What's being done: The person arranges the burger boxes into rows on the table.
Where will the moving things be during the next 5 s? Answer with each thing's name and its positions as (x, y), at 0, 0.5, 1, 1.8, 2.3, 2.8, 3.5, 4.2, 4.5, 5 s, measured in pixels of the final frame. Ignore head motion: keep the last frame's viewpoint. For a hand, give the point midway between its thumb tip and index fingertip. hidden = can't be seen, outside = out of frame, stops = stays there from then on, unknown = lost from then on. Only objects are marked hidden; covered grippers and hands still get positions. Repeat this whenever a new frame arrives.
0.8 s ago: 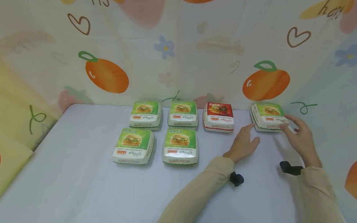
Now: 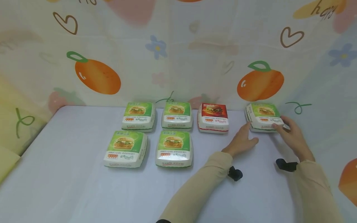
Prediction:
green and white burger box: (264, 117) (263, 120) (264, 126) (263, 132) (264, 136) (260, 144) (244, 149) (228, 149) (223, 148) (219, 148)
left hand: (251, 129) (250, 131) (247, 132) (247, 136) (246, 140) (242, 148) (226, 154) (211, 154) (208, 154) (208, 156)
right hand: (273, 119) (272, 125) (274, 130) (272, 135) (271, 141) (268, 150) (252, 154) (236, 153) (230, 152) (227, 153)

